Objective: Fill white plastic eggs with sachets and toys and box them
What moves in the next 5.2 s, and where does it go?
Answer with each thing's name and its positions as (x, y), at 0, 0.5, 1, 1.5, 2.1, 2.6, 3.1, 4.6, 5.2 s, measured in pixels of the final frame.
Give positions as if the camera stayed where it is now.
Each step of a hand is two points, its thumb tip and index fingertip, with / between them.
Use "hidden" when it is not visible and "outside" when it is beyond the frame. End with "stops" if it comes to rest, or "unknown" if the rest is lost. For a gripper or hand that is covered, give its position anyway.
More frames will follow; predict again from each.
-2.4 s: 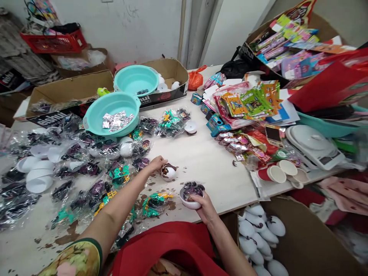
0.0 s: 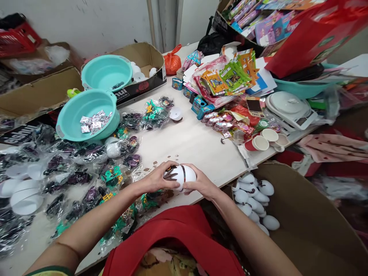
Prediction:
white plastic egg bottom half: (189, 177) (187, 179) (196, 177) (192, 176) (212, 200) hidden hidden hidden hidden
white egg top with jagged crack: (177, 178) (176, 180) (180, 177) (179, 175) (202, 196) hidden hidden hidden hidden
left hand: (179, 187)/(179, 167) (177, 195)/(183, 175) (186, 186)/(181, 165) (185, 170)/(181, 158) (206, 214)/(213, 183) (175, 119)/(170, 107) (180, 137)/(175, 127) (89, 139)/(86, 138) (94, 118)/(86, 117)
right hand: (181, 185)/(181, 167) (184, 177)/(180, 163) (185, 194)/(187, 164) (185, 185)/(186, 165) (211, 210)/(207, 184) unknown

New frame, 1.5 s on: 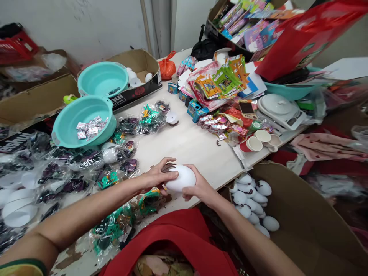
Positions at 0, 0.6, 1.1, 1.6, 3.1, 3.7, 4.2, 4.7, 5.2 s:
white plastic egg bottom half: (187, 179) (208, 202) hidden hidden hidden hidden hidden hidden hidden
white egg top with jagged crack: (174, 178) (196, 198) hidden hidden hidden hidden hidden hidden hidden
teal basin of sachets: (84, 123) (84, 123) (84, 123) (84, 123) hidden hidden (170, 115) (142, 103) (90, 122)
left hand: (179, 173)/(177, 161) (201, 216)/(207, 185) (171, 122)/(165, 110) (176, 140)/(171, 129) (85, 144)/(82, 144) (90, 123)/(82, 122) (128, 127)/(123, 123) (99, 127)/(92, 125) (103, 149)/(104, 150)
right hand: (180, 188)/(182, 168) (206, 212)/(203, 186) unknown

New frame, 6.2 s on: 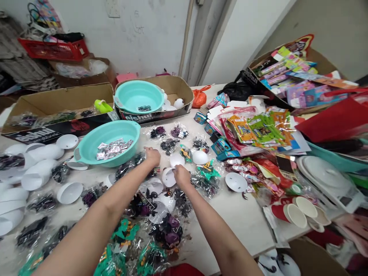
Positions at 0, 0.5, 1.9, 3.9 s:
white plastic egg half: hidden (175, 163) (200, 239) (191, 262)
white plastic egg half: (169, 177) (222, 234) (213, 238) (215, 246)
white plastic egg half: hidden (231, 211) (230, 221) (230, 221)
left hand: (164, 162)/(163, 157) (174, 178)/(172, 176) (200, 249)/(200, 225) (152, 197)/(150, 175)
right hand: (174, 170)/(172, 169) (230, 223)/(225, 221) (225, 235)/(219, 231) (183, 187)/(188, 179)

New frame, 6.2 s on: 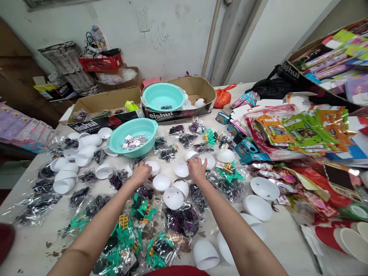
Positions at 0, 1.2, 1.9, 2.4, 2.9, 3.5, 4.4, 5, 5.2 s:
white plastic egg half: (205, 254) (205, 254) (205, 254) (205, 254) (205, 254) (205, 254) (212, 265) (208, 250) (212, 247)
handful of small white sachets: hidden (142, 145) (188, 181) (197, 193) (195, 218) outside outside (289, 220) (277, 223)
left hand: (150, 173)/(152, 173) (145, 137)/(143, 135) (186, 163)/(184, 167) (197, 184)/(192, 181) (186, 197)/(183, 192) (244, 252)/(240, 242) (221, 267)/(216, 267) (203, 238)/(205, 237) (207, 243)/(208, 235)
right hand: (189, 163)/(187, 162) (187, 164)/(189, 157) (190, 171)/(191, 170) (194, 192)/(194, 185) (192, 210)/(192, 206) outside outside (281, 217)/(282, 215) (283, 219)/(283, 215)

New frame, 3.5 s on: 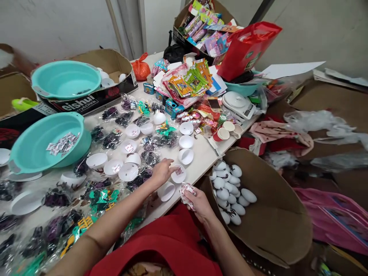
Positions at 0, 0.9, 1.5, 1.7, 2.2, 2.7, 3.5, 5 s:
white plastic egg half: (186, 156) (186, 156) (186, 156) (186, 156) (186, 156) (186, 156) (186, 156) (169, 158)
handful of small white sachets: (187, 195) (186, 195) (196, 139) (192, 144) (186, 145) (174, 149) (199, 148) (175, 155)
left hand: (178, 170)/(177, 167) (171, 189)/(170, 192) (161, 183)/(163, 182) (163, 184)/(164, 179) (148, 134)/(150, 135) (169, 138)/(170, 136) (177, 129)/(175, 130) (162, 156)/(164, 151)
right hand: (183, 190)/(182, 189) (186, 192)/(184, 194) (192, 139)/(193, 138) (192, 140)/(194, 138) (183, 140)/(184, 139) (170, 140)/(172, 145) (199, 140)/(198, 144) (172, 158)/(171, 150)

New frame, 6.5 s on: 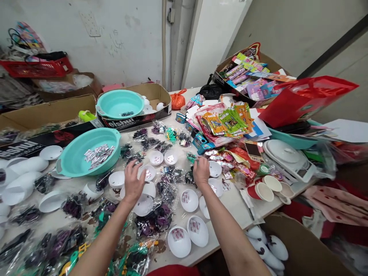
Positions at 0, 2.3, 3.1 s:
white plastic egg half: (179, 242) hidden (186, 252)
bagged green toy: (193, 159) outside outside
left hand: (144, 169)/(143, 163) (186, 265)/(188, 260) outside

